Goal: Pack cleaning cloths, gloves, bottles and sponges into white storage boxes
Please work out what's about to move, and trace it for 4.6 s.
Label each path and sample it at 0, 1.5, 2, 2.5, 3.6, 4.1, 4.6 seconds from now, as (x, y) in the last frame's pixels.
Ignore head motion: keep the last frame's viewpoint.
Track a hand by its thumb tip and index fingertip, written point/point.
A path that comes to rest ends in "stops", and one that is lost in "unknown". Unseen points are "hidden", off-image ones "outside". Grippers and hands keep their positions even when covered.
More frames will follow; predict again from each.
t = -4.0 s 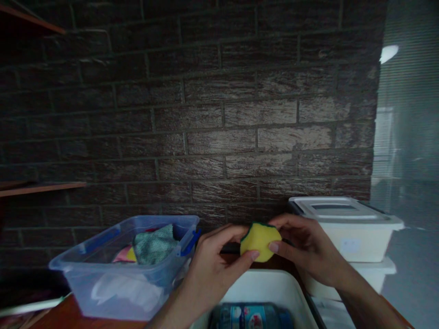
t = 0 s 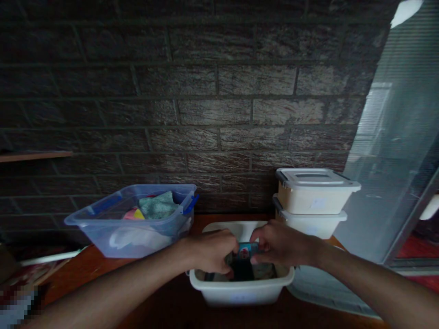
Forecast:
gray box lid with handle: (333, 291) hidden hidden (361, 304) (242, 250) stops
left hand: (231, 272)/(235, 262) (205, 250)/(210, 250) (220, 223)/(223, 222) (273, 239)/(269, 230) (211, 235)/(212, 239) (210, 239)/(209, 240) (208, 242)/(206, 272)

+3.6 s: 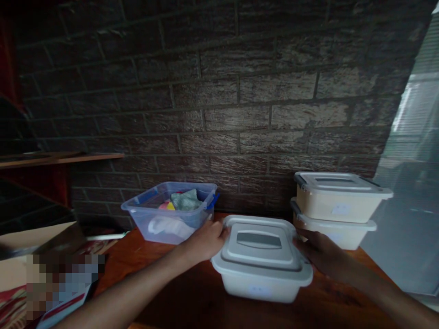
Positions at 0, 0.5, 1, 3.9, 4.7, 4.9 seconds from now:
left hand: (233, 228)/(233, 233) (231, 231)/(230, 233) (229, 235)/(227, 261) (232, 236)/(224, 230) (233, 236)/(229, 239) (227, 231)/(226, 255)
right hand: (294, 237)/(293, 245) (296, 239)/(298, 235) (295, 240)/(293, 253) (292, 240)/(294, 246) stops

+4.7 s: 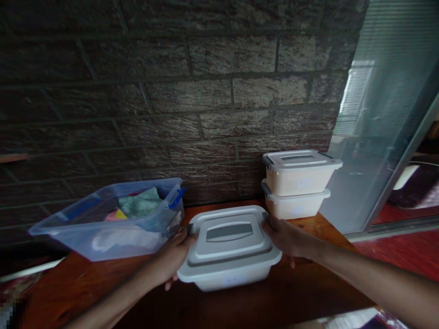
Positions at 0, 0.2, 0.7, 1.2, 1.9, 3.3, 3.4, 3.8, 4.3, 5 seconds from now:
white storage box: (231, 271) (232, 269) (233, 269) (234, 269) (238, 268) (337, 268) (338, 268) (340, 269) (332, 266) (332, 266)
gray box lid with handle: (229, 236) (230, 234) (231, 235) (231, 234) (232, 233) (330, 230) (332, 230) (334, 230) (336, 233) (336, 233)
left hand: (201, 233)/(199, 236) (192, 230)/(195, 256) (192, 235)/(184, 258) (192, 235)/(185, 258) (196, 289)/(202, 259) (318, 281)/(308, 253) (318, 281)/(309, 253) (322, 282)/(313, 256) (304, 291)/(292, 247) (252, 219)/(250, 209)
right hand: (260, 223)/(263, 227) (266, 219)/(264, 230) (268, 220)/(270, 234) (268, 220)/(273, 235) (279, 271)/(266, 243) (383, 274)/(361, 250) (383, 272)/(362, 248) (384, 272)/(364, 250) (398, 278)/(371, 246) (404, 216)/(389, 208)

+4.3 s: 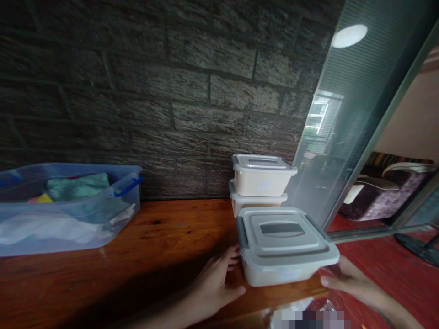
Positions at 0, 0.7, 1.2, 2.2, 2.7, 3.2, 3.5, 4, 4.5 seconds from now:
white storage box: (263, 181) (263, 181) (261, 181) (247, 166) (126, 169) (152, 224) (165, 236) (169, 243) (170, 244)
gray box lid with handle: (263, 163) (263, 163) (264, 162) (249, 141) (114, 124) (150, 190) (168, 205) (175, 208) (176, 208)
left hand: (243, 290)/(242, 247) (206, 217)/(208, 207) (242, 177)/(234, 153) (224, 155)/(217, 133) (11, 133)/(45, 122) (91, 209)/(106, 200) (121, 218)/(124, 197) (123, 228)/(124, 209) (122, 228)/(126, 208)
right hand: (324, 276)/(310, 248) (335, 221)/(327, 215) (298, 161)/(296, 160) (284, 142)/(278, 140) (158, 156)/(192, 128) unknown

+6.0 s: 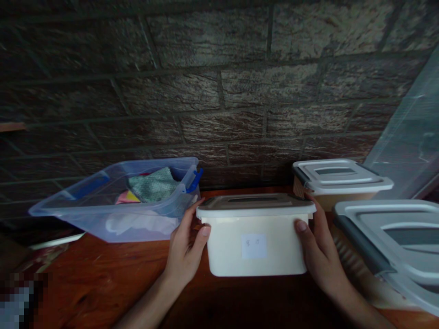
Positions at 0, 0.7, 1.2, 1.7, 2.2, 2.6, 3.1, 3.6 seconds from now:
white storage box: (256, 242) (254, 244) (254, 259) (251, 285) (249, 279) (249, 280) (247, 275) (254, 267)
gray box lid with handle: (256, 204) (254, 204) (252, 210) (247, 228) (247, 226) (248, 228) (246, 226) (245, 225)
left hand: (206, 224)/(203, 202) (205, 225)/(201, 202) (193, 233)/(201, 213) (199, 235)/(193, 225) (201, 229)/(205, 215) (201, 229)/(206, 220) (194, 236)/(203, 243) (182, 234)/(188, 217)
right hand: (299, 222)/(309, 195) (297, 225)/(307, 197) (300, 237)/(309, 203) (313, 267)/(310, 226) (296, 220)/(290, 207) (296, 224)/(288, 211) (303, 225)/(302, 244) (307, 232)/(294, 212)

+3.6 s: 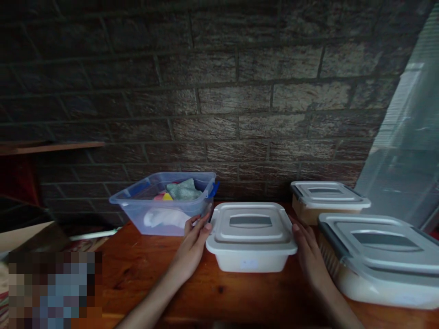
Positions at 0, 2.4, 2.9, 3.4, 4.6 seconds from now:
gray box lid with handle: (250, 224) (398, 238) (349, 210) stops
green cleaning cloth: (183, 190) (183, 190) (183, 190) (184, 191) (254, 189)
left hand: (207, 224)/(209, 215) (332, 230)/(326, 239) (197, 176)/(198, 179) (176, 176)/(174, 172) (222, 160)/(211, 144)

